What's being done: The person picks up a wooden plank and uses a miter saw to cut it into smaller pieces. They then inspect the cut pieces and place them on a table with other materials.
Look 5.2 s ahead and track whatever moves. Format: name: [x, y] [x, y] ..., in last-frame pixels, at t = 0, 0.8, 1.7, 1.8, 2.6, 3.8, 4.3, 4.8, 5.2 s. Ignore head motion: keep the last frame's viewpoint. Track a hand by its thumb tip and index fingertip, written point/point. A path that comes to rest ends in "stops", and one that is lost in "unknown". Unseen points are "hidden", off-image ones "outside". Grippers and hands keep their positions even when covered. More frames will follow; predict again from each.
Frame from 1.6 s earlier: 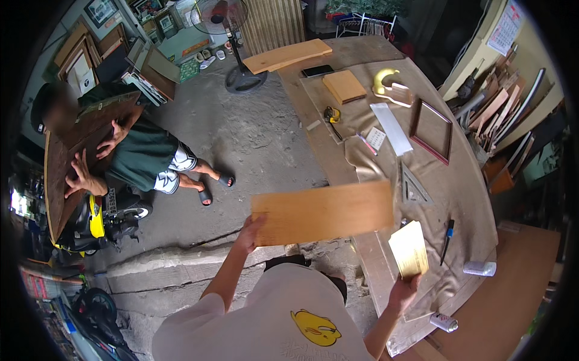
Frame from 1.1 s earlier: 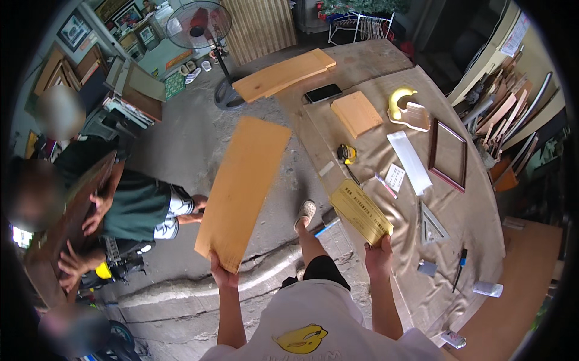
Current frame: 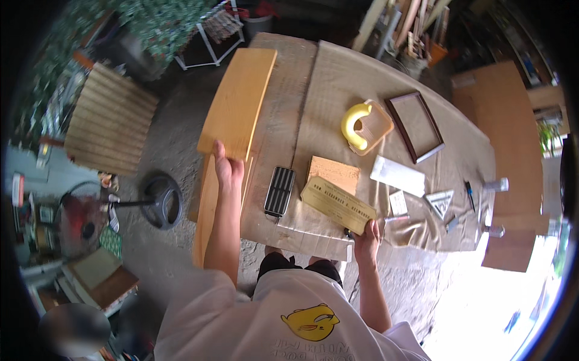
plain wooden plank: [239, 101] [285, 89] stops
gold engraved nameplate: [337, 205] [335, 190] stops
left hand: [215, 141]/[221, 134] [276, 134]/[284, 139] [294, 236]/[292, 240] [294, 240]/[292, 244] [280, 301]/[275, 303] [244, 281]/[240, 283] [248, 278]/[244, 279] [234, 274]/[230, 273] [221, 271]/[218, 269]
right hand: [373, 219]/[366, 216] [344, 217]/[337, 216] [302, 280]/[299, 277] [300, 280]/[298, 277] [227, 309]/[224, 307] [225, 314]/[223, 312] [232, 310]/[229, 307] [237, 305]/[234, 303] [237, 307]/[234, 305]

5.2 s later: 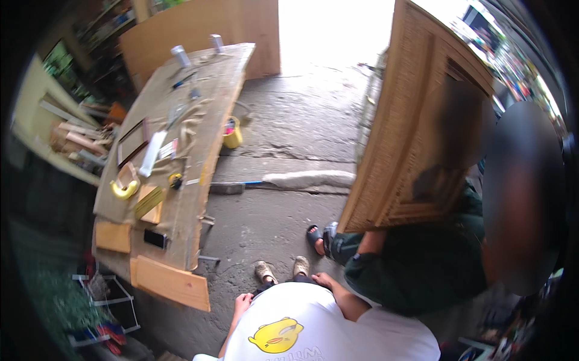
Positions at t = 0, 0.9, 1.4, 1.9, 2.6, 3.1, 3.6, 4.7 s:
small gray rectangular pad: [194, 94] [194, 94] [194, 94] [194, 94] [194, 94] [193, 95] [195, 104] [182, 128]
metal triangle square: [175, 112] [175, 112] [175, 112] [175, 112] [175, 112] [175, 112] [175, 112] [166, 147]
blue and black brush: [183, 81] [183, 81] [183, 81] [183, 81] [183, 81] [183, 81] [183, 81] [173, 100]
left hand: [249, 293]/[252, 296] [247, 280]/[247, 283] [246, 271]/[242, 274] [242, 219]/[243, 219] [222, 202]/[227, 209] [202, 201]/[209, 209] [175, 132]/[173, 134] [166, 171]/[164, 170]
right hand: [309, 276]/[312, 279] [314, 275]/[314, 279] [314, 273]/[314, 278] [307, 240]/[310, 244] [234, 146]/[239, 146] [198, 103]/[202, 93] [195, 111]/[198, 107] [177, 106]/[180, 102]

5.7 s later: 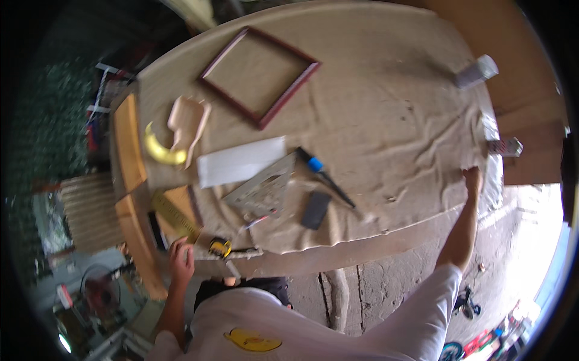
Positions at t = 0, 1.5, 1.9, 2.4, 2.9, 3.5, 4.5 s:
wooden plank with a dark knot: [144, 253] [160, 248] [152, 250] [142, 275] [150, 292] [146, 278] [167, 268]
left hand: [189, 250]/[188, 248] [161, 295]/[169, 285] [144, 295]/[153, 284] [137, 301]/[143, 289] [134, 288]/[142, 277] [124, 280]/[133, 267] [121, 230]/[137, 227]
right hand: [460, 169]/[466, 171] [198, 264]/[197, 261] [172, 272]/[172, 268] [126, 266]/[129, 255] [127, 317]/[118, 291] [118, 304]/[115, 285] [171, 324]/[177, 311]

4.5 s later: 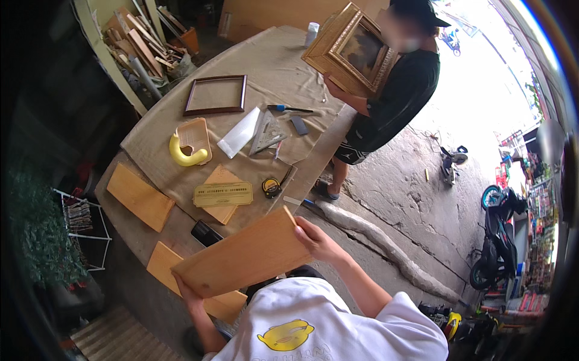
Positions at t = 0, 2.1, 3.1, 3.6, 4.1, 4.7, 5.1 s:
wooden plank with a dark knot: [244, 255] [496, 206] [492, 208] [495, 207] [495, 190] [516, 156] [499, 157]
left hand: [172, 274]/[187, 263] [490, 165]/[488, 174] [502, 181]/[500, 187] [502, 187]/[498, 189] [489, 170]/[485, 175] [511, 151]/[510, 145] [496, 157]/[491, 155]
right hand: [296, 228]/[288, 224] [505, 256]/[505, 245] [491, 237]/[486, 238] [499, 236]/[495, 236] [503, 201]/[500, 201] [523, 169]/[521, 164] [505, 156]/[502, 156]

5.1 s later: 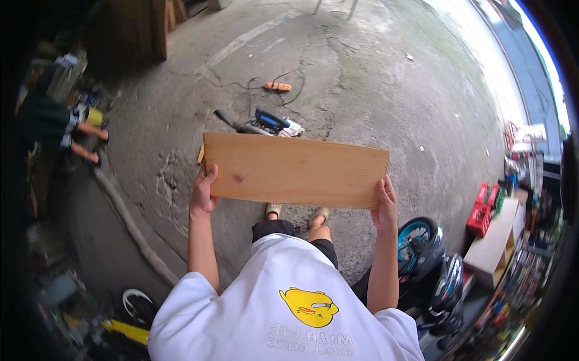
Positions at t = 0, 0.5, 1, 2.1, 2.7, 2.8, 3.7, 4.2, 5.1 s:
wooden plank with a dark knot: [295, 171] [304, 202] [302, 204] [273, 190] [270, 181] stops
small pale wood stick: [286, 154] [286, 154] [286, 154] [285, 149] [314, 143] stops
left hand: [214, 166]/[218, 154] [246, 264]/[250, 239] [293, 236]/[295, 227] [275, 207]/[275, 205] [273, 187]/[274, 188] [274, 186]/[275, 187] [279, 174]/[280, 174] [278, 174]/[281, 174] [275, 181]/[275, 178]
right hand: [382, 180]/[374, 172] [353, 149]/[344, 157] [331, 164]/[331, 170] [295, 153]/[297, 149] [294, 102]/[291, 103] [286, 96]/[281, 96] [251, 100]/[255, 104] [256, 92]/[260, 95] [248, 105]/[245, 105]

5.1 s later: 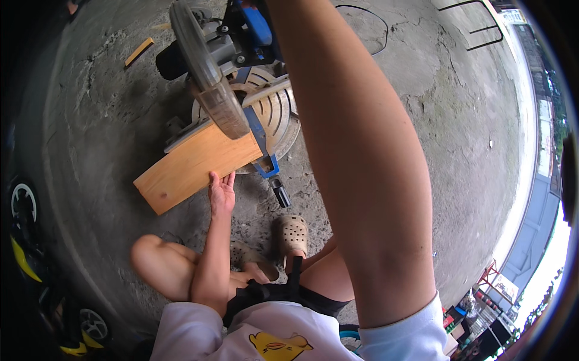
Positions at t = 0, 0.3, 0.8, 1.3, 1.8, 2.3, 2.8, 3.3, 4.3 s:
wooden plank with a dark knot: [197, 164] [199, 163] [200, 161] [203, 161] [199, 162] [202, 160] [203, 196] [163, 259] [145, 341]
miter saw head with blue handle: [208, 68] [208, 68] [219, 69] [219, 116] [225, 136] [213, 115] [205, 63] [199, 59] [199, 59]
left hand: [209, 171]/[216, 164] [212, 171]/[217, 163] [220, 166]/[224, 162] [224, 163]/[229, 163] [225, 163]/[230, 162] [223, 165]/[226, 160] [212, 211]/[213, 203] [169, 281]/[176, 272] outside/[167, 350]
right hand: outside outside outside [323, 41]/[307, 46] [334, 89]/[324, 75] [322, 7]/[310, 16] outside [341, 162]/[344, 162] outside/[269, 360]

